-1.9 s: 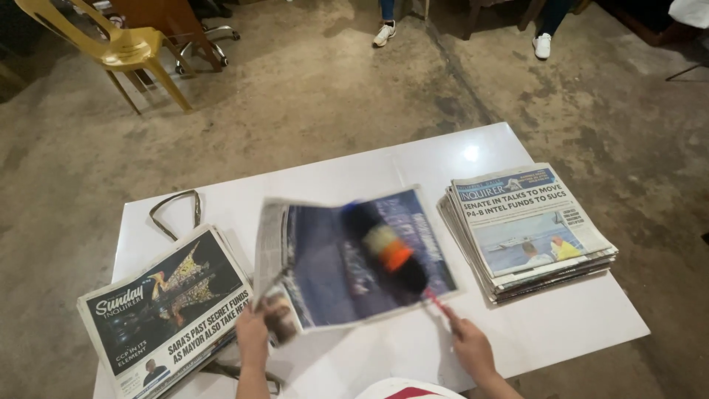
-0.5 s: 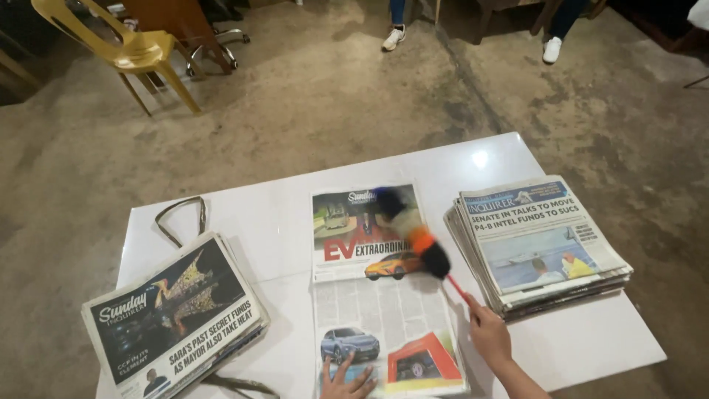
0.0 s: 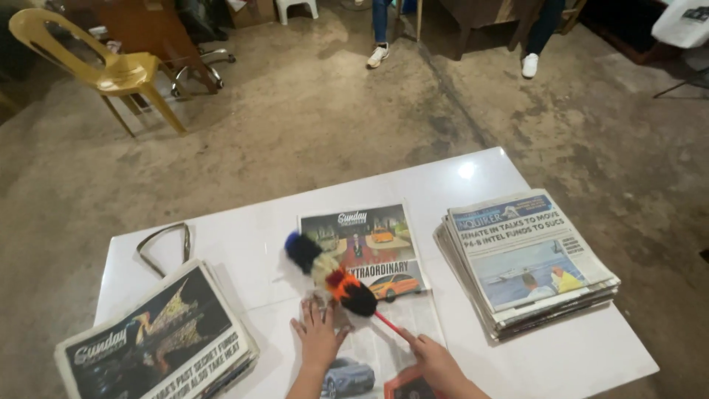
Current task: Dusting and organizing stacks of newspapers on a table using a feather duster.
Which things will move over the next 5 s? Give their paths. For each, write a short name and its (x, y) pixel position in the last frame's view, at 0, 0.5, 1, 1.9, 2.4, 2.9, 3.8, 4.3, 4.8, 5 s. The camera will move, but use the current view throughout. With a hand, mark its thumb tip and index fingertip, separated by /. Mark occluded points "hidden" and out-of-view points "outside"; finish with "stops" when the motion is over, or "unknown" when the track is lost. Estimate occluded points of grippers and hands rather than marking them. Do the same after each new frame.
multicolored feather duster with red handle: (339, 282) (420, 240) (445, 227) (397, 272) (409, 279) (408, 273) (395, 276) (398, 277) (341, 316) (342, 313)
"EV Extraordinary" Sunday newspaper: (369, 301) (373, 309) (379, 281) (378, 337) (378, 318) (389, 315) (354, 300) (357, 301) (351, 310) (354, 313)
left hand: (350, 328)/(329, 306) (330, 313)/(307, 305) (332, 281)/(342, 258) (328, 377)/(332, 369) (336, 361)/(309, 348) (375, 340)/(387, 332) (367, 351)/(369, 355) (366, 363)/(362, 345) (333, 373)/(340, 376) (284, 366)/(294, 363)
right hand: (401, 381)/(397, 332) (456, 329)/(451, 317) (460, 329)/(461, 311) (454, 362)/(448, 340) (473, 363)/(465, 341) (446, 379)/(445, 372) (443, 371)/(442, 354) (456, 366)/(449, 346) (422, 379)/(410, 358) (428, 382)/(413, 361)

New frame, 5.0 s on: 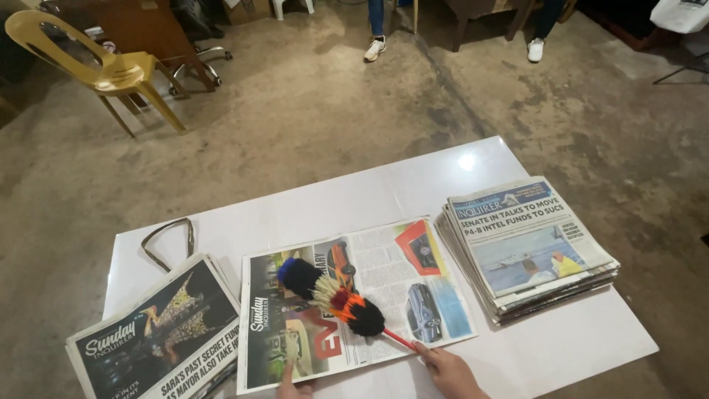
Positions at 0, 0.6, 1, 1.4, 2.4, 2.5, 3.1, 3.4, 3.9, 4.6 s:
multicolored feather duster with red handle: (342, 303) (349, 292) (386, 257) (336, 346) (425, 255) (426, 254) (469, 236) (350, 313) (435, 251) (391, 232)
"EV Extraordinary" Sunday newspaper: (354, 303) (358, 299) (360, 299) (365, 320) (350, 303) (351, 300) (347, 221) (379, 312) (365, 320) (333, 319)
left hand: (288, 357)/(297, 354) (296, 355)/(304, 355) (304, 365)/(310, 366) (298, 379)/(295, 377) (322, 333)/(285, 316) (325, 344)/(307, 316) (320, 290)/(318, 291) (336, 362)/(332, 363) (316, 360)/(282, 345) (277, 388)/(271, 371)
right hand: (429, 364)/(414, 345) (428, 363)/(418, 344) (451, 327)/(444, 305) (436, 369)/(419, 353) (460, 340)/(457, 330) (459, 342)/(455, 331) (475, 341)/(471, 327) (439, 377)/(429, 357) (467, 333)/(474, 324) (412, 331)/(408, 336)

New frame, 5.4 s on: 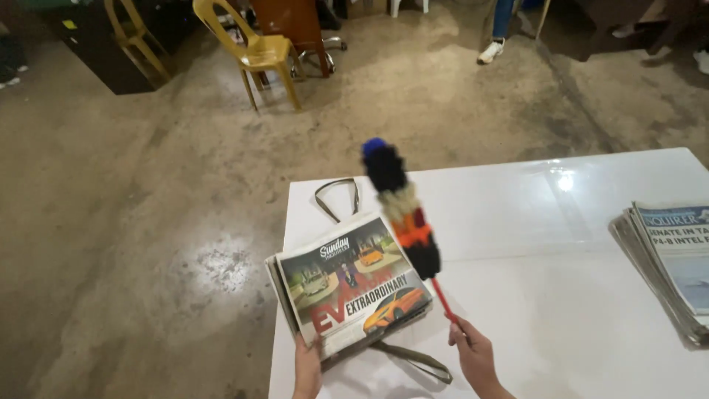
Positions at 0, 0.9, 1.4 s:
multicolored feather duster with red handle: (409, 225) (459, 252) (569, 233)
left hand: (318, 335)/(318, 328) (295, 339)/(273, 324) (359, 314)/(338, 300)
right hand: (453, 328)/(446, 316) (495, 339)/(495, 330) (565, 334)/(556, 342)

